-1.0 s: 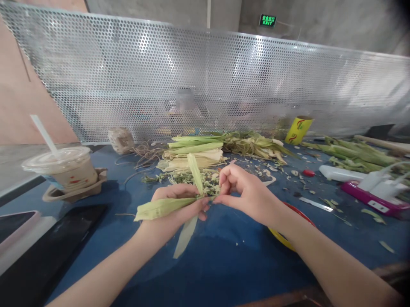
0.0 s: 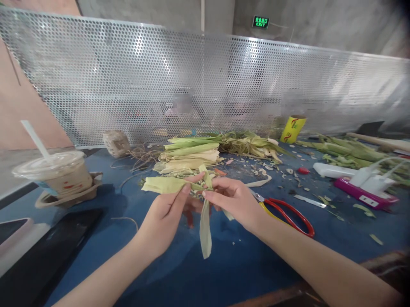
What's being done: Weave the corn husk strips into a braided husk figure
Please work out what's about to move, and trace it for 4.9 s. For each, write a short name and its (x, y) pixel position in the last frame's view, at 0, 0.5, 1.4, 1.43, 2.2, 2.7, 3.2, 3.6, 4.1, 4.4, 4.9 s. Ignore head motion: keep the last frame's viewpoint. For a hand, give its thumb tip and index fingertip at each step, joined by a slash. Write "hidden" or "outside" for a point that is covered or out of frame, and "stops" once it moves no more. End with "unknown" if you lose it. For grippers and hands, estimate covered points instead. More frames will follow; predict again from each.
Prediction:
braided green corn husk figure: (204, 189) (203, 201) (210, 191) (210, 191) (209, 199) (210, 191) (209, 192) (206, 195) (205, 197) (205, 200) (203, 194)
left hand: (195, 186)/(202, 175) (211, 201)/(201, 226) (199, 196)/(202, 195) (199, 196)/(202, 195) (198, 197)/(202, 192) (201, 200)/(205, 203) (209, 211)/(206, 203) (201, 202)/(198, 207) (201, 202)/(206, 201) (198, 203)/(204, 208) (191, 196)/(194, 195)
right hand: (202, 193)/(203, 200) (202, 197)/(205, 197) (212, 182)/(218, 188) (212, 181)/(219, 188) (212, 190)/(210, 191) (214, 180)/(216, 183) (212, 180)/(214, 183) (212, 185)/(217, 186) (207, 191)/(213, 192) (209, 189)/(214, 191) (218, 189)/(221, 187)

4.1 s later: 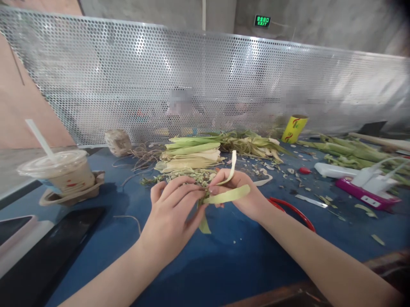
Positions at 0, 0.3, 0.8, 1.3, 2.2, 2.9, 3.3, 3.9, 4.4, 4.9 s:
left hand: (202, 201)/(207, 200) (200, 202)/(205, 207) (193, 195)/(195, 194) (200, 203)/(201, 210) (210, 204)/(205, 186) (201, 202)/(203, 194) (195, 196)/(207, 181) (193, 195)/(197, 193) (199, 201)/(199, 205) (194, 195)/(199, 196)
right hand: (208, 190)/(214, 191) (210, 188)/(215, 190) (219, 188)/(223, 186) (204, 206)/(204, 196) (207, 193)/(210, 204) (212, 189)/(222, 209) (205, 204)/(203, 184) (202, 199)/(197, 194) (208, 196)/(213, 198) (201, 199)/(205, 198)

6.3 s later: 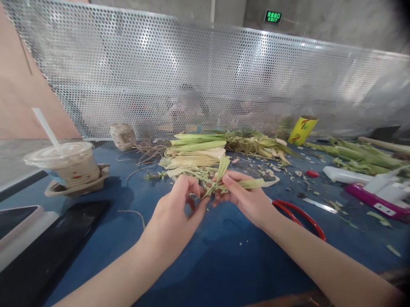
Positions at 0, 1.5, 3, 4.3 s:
left hand: (202, 201)/(198, 198) (216, 194)/(217, 200) (201, 179)/(200, 193) (224, 209)/(226, 200)
right hand: (222, 180)/(214, 187) (216, 188)/(213, 193) (216, 192)/(225, 205) (214, 190)/(216, 194)

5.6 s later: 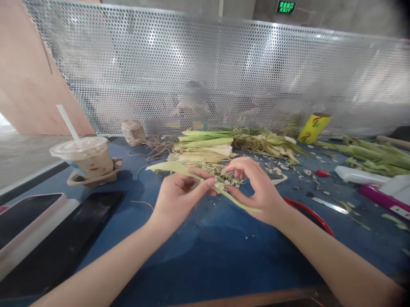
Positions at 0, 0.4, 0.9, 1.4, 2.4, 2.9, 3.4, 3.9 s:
left hand: (215, 182)/(213, 191) (218, 187)/(210, 203) (213, 175)/(220, 183) (212, 179)/(219, 179) (218, 181)/(209, 163) (219, 185)/(225, 186) (224, 188)/(225, 185) (222, 187)/(224, 183)
right hand: (228, 188)/(223, 174) (229, 183)/(224, 186) (230, 179)/(225, 180) (228, 185)/(229, 191) (221, 185)/(223, 185) (242, 183)/(226, 175) (232, 179)/(224, 182) (231, 187)/(220, 176)

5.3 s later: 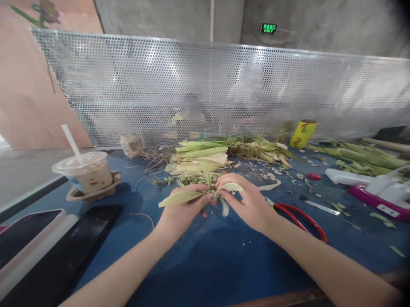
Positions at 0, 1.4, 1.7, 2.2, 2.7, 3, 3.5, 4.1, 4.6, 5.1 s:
braided green corn husk figure: (213, 193) (207, 190) (211, 193) (215, 193) (214, 191) (212, 196) (210, 189) (214, 195) (219, 202) (214, 198)
left hand: (217, 196)/(218, 195) (209, 190)/(204, 185) (213, 198)/(209, 192) (215, 200)/(217, 197) (213, 192)/(214, 203) (218, 202)/(220, 201) (210, 191)/(214, 201) (219, 200)/(221, 205) (223, 209)/(226, 211) (215, 205)/(211, 214)
right hand: (222, 192)/(219, 191) (225, 186)/(220, 172) (217, 203)/(218, 205) (218, 196)/(226, 200) (223, 190)/(224, 194) (221, 199)/(212, 200) (225, 198)/(208, 188) (223, 199)/(216, 192) (221, 204)/(214, 195) (223, 210)/(209, 198)

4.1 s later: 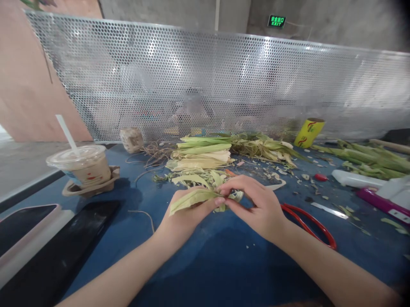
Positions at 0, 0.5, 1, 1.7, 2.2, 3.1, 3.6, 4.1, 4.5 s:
braided green corn husk figure: (218, 195) (223, 203) (218, 198) (217, 198) (213, 200) (213, 190) (215, 192) (213, 193) (214, 198)
left hand: (223, 201)/(225, 205) (227, 210)/(230, 213) (219, 205)/(215, 215) (219, 196)/(209, 219) unknown
right hand: (228, 199)/(221, 192) (226, 205)/(218, 195) (228, 212)/(212, 199) (230, 211)/(224, 216) (225, 214)/(216, 214) (219, 208)/(229, 225) (221, 213)/(228, 231) (221, 205)/(221, 205) (227, 190)/(240, 206)

